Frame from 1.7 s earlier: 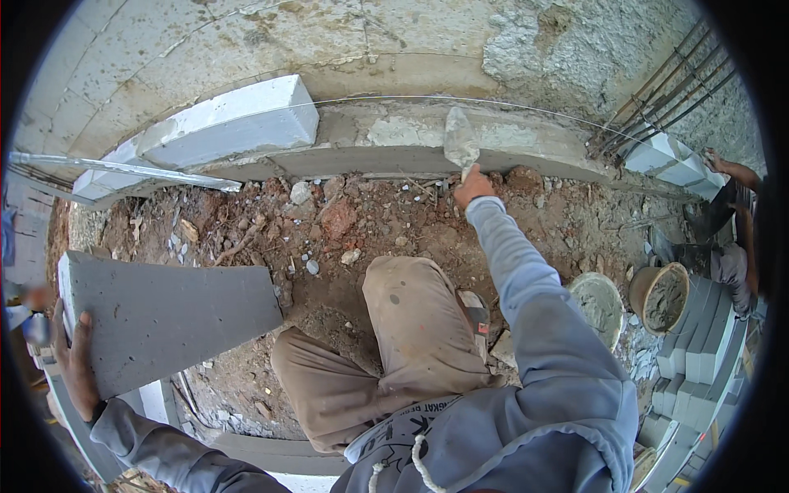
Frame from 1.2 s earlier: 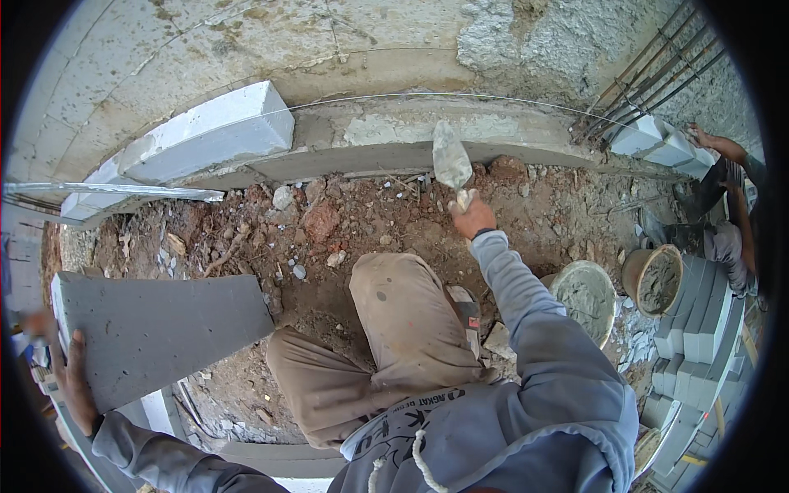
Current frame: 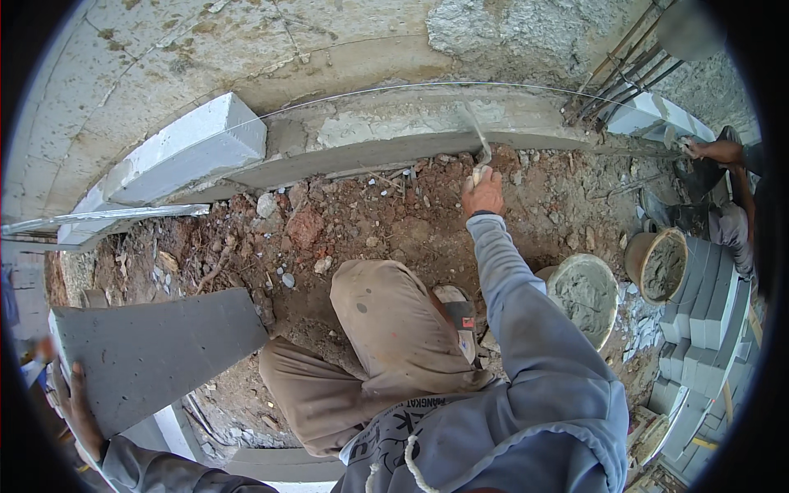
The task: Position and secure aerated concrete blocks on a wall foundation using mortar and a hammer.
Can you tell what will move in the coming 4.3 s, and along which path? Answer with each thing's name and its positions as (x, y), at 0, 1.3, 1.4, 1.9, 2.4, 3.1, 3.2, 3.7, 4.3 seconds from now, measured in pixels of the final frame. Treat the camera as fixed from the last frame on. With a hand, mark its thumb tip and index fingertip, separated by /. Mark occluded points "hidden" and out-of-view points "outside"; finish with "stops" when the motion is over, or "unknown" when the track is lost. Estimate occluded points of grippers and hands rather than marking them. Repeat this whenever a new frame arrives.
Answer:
gray aerated concrete block: (154, 355) (155, 333) (148, 332) (142, 335) (151, 330) (137, 352) (138, 355) (139, 359) (136, 352)
mortar trowel with wooden handle: (477, 138) (608, 316) (596, 313) (579, 341) (586, 335) (291, 156) (284, 155) (266, 154) (270, 182)
left hand: (67, 366)/(54, 353) (57, 320)/(63, 306) (58, 321)/(57, 305) (61, 325)/(52, 314) (59, 316)/(57, 298) (76, 356)/(58, 344) (78, 363)/(60, 352) (80, 368)/(61, 359) (76, 357)/(59, 348)
right hand: (470, 181)/(486, 170) (614, 328)/(619, 324) (606, 321)/(612, 315) (584, 347)/(590, 342) (577, 367)/(579, 357) (310, 194)/(321, 179) (303, 189)/(314, 177) (289, 186)/(296, 169) (310, 215)/(311, 192)

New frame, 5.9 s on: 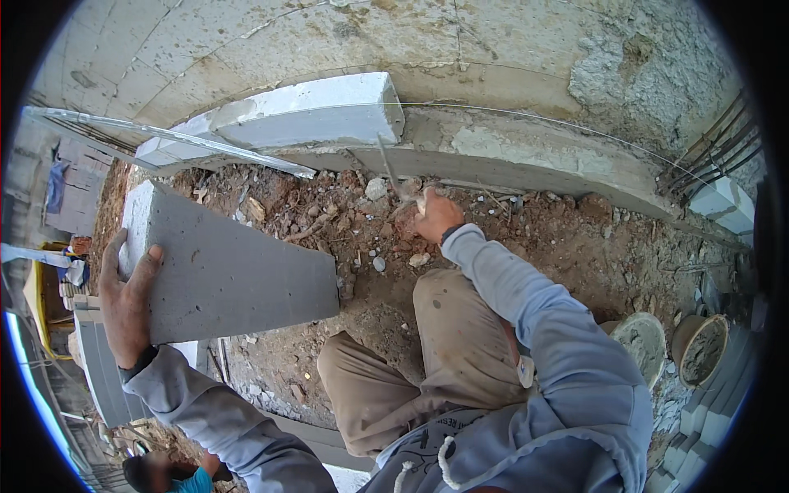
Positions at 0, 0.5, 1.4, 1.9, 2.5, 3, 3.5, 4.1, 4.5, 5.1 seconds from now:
gray aerated concrete block: (224, 271) (220, 268) (232, 263) (235, 256) (235, 258) (232, 254) (234, 257) (234, 258) (218, 244) (189, 287)
mortar trowel with wooden handle: (393, 175) (397, 141) (539, 224) (626, 401) (621, 406) (667, 323) (613, 213) (641, 298) (615, 401) (615, 401)
left hand: (151, 249)/(126, 234) (151, 245)/(125, 231) (144, 221)/(127, 210) (140, 201)/(131, 189) (144, 200)/(129, 189) (140, 194)/(132, 184) (138, 204)/(132, 193) (143, 210)/(133, 202) (171, 222)/(135, 210) (186, 322)/(127, 293)
right hand: (417, 214)/(427, 198) (409, 182)/(425, 166) (552, 275)/(564, 247) (632, 409)/(640, 405) (625, 412)/(627, 408) (638, 363)/(639, 354) (605, 245)/(618, 234) (615, 358)/(632, 345) (627, 382)/(643, 367) (435, 374)/(451, 315)

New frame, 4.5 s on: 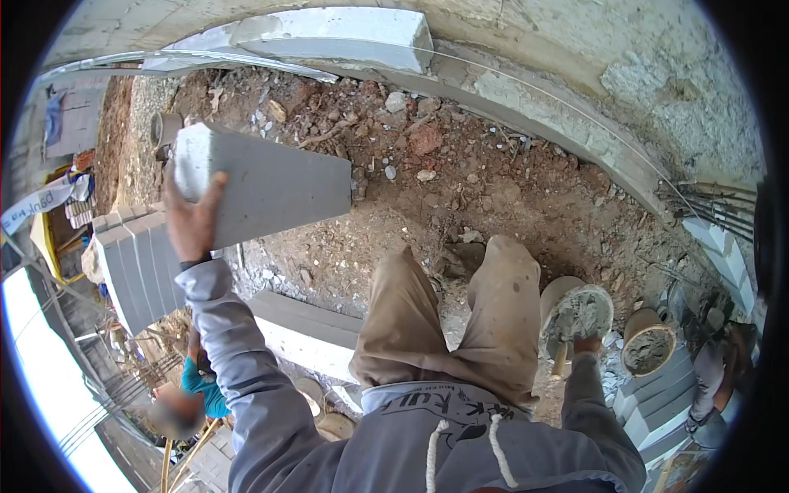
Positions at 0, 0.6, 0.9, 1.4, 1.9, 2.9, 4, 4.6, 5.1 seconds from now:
gray aerated concrete block: (261, 185) (236, 220) (225, 225) (299, 218) (320, 209) hidden (414, 33) (552, 44) (522, 59)
left hand: (221, 178)/(177, 164) (238, 250)/(178, 232) (189, 215)/(204, 209) (279, 180)/(294, 177) (312, 157)/(333, 165) (125, 105)/(180, 48) (454, 109)/(482, 101) (559, 106)/(529, 99) (513, 80)/(520, 86)
right hand: (575, 337)/(592, 331) (421, 292)/(440, 251) (231, 300)/(268, 232) (297, 289)/(377, 263) (298, 258)/(385, 215) unknown

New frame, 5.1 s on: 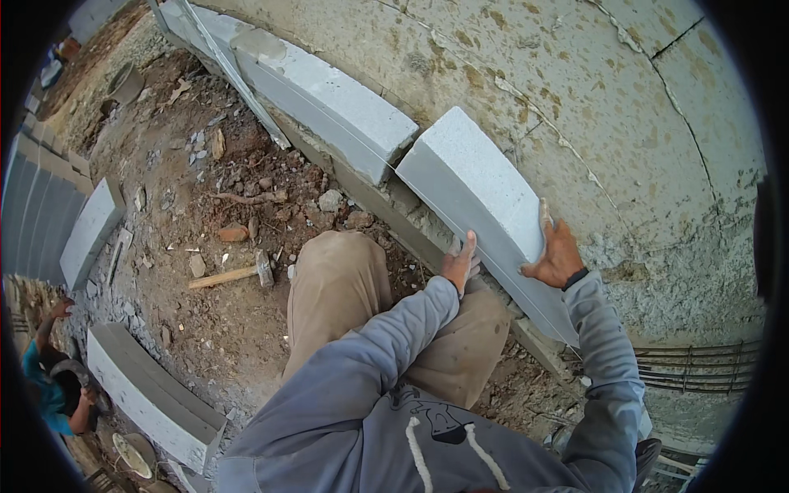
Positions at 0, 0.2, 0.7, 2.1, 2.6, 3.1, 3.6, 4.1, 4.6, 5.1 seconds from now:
gray aerated concrete block: (487, 212) (480, 220) (463, 216) (470, 229) (474, 248) (469, 252) (466, 244) (470, 223) (459, 219) (456, 215)
left hand: (470, 231)/(466, 236) (469, 239)/(461, 244) (437, 236)/(444, 245) (401, 150)/(381, 155) (394, 144)/(374, 155) (388, 145)/(378, 152) (397, 150)/(388, 155) (404, 155)/(382, 161) (369, 196)/(370, 198) (420, 230)/(417, 235)
right hand: (526, 271)/(549, 204) (516, 272)/(533, 212) (495, 262)/(510, 209) (506, 265)/(538, 224) (521, 342)/(541, 340) (523, 334)/(533, 326) (526, 335)/(532, 336) (480, 186)/(491, 170) (441, 174)/(450, 153) (448, 170)/(453, 146)

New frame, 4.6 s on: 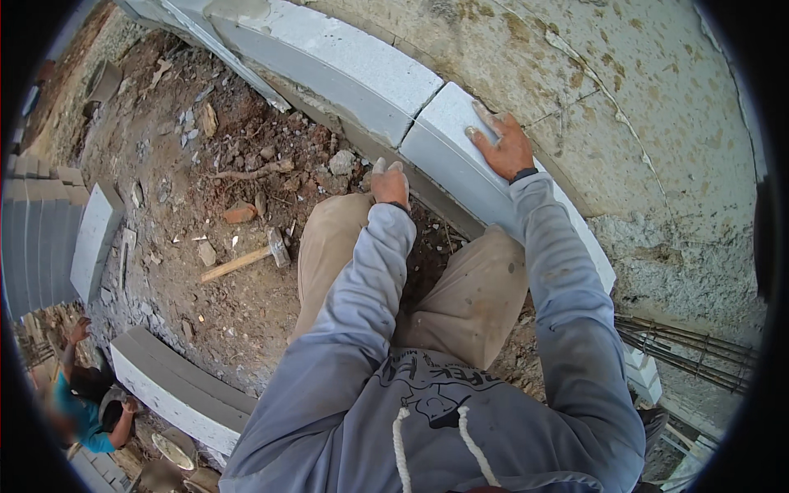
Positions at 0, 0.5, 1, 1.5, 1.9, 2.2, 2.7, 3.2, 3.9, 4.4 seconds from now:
gray aerated concrete block: (487, 179) (481, 172) (488, 163) (485, 163) (482, 165) (479, 166) (493, 175) (508, 191) stops
hammer with wooden handle: (249, 258) (249, 258) (249, 258) (249, 258) (249, 258) (249, 258) (249, 258) (249, 258) (254, 229) (494, 244)
left hand: (387, 158)/(387, 159) (443, 189)/(440, 195) (452, 178)/(449, 180) (447, 174)/(449, 177) (443, 174)/(449, 182) (442, 179)/(446, 183) (399, 145)/(385, 140) (246, 224)/(230, 209) (257, 261)/(250, 262) (421, 250)/(425, 210)
right hand: (471, 134)/(479, 109) (479, 130)/(483, 102) (479, 126)/(485, 100) (478, 126)/(485, 100) (478, 129)/(485, 102) (476, 133)/(483, 104) (483, 128)/(485, 105) (565, 160)/(573, 149) (434, 266)/(447, 242) (479, 220)/(478, 215)

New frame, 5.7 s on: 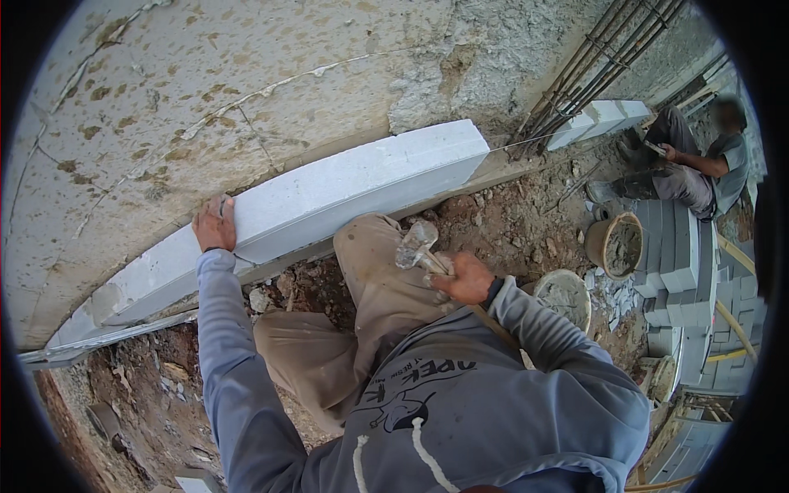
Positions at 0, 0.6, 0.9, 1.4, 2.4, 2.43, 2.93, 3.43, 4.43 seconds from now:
gray aerated concrete block: (364, 187) (363, 186) (362, 185) (361, 186) (354, 187) (351, 187) (344, 188) (359, 180) (365, 180)
hammer with wooden handle: (441, 267) (397, 259) (460, 271) (445, 212) (483, 219) (486, 220) (365, 170) (285, 192) (269, 194)
right hand: (433, 283)/(431, 266) (390, 278)/(392, 260) (443, 253)/(440, 258) (453, 198)/(448, 198) (484, 199)/(476, 205) (491, 199)/(483, 205) (366, 176)/(368, 170) (293, 203)/(303, 188) (275, 199)/(285, 182)

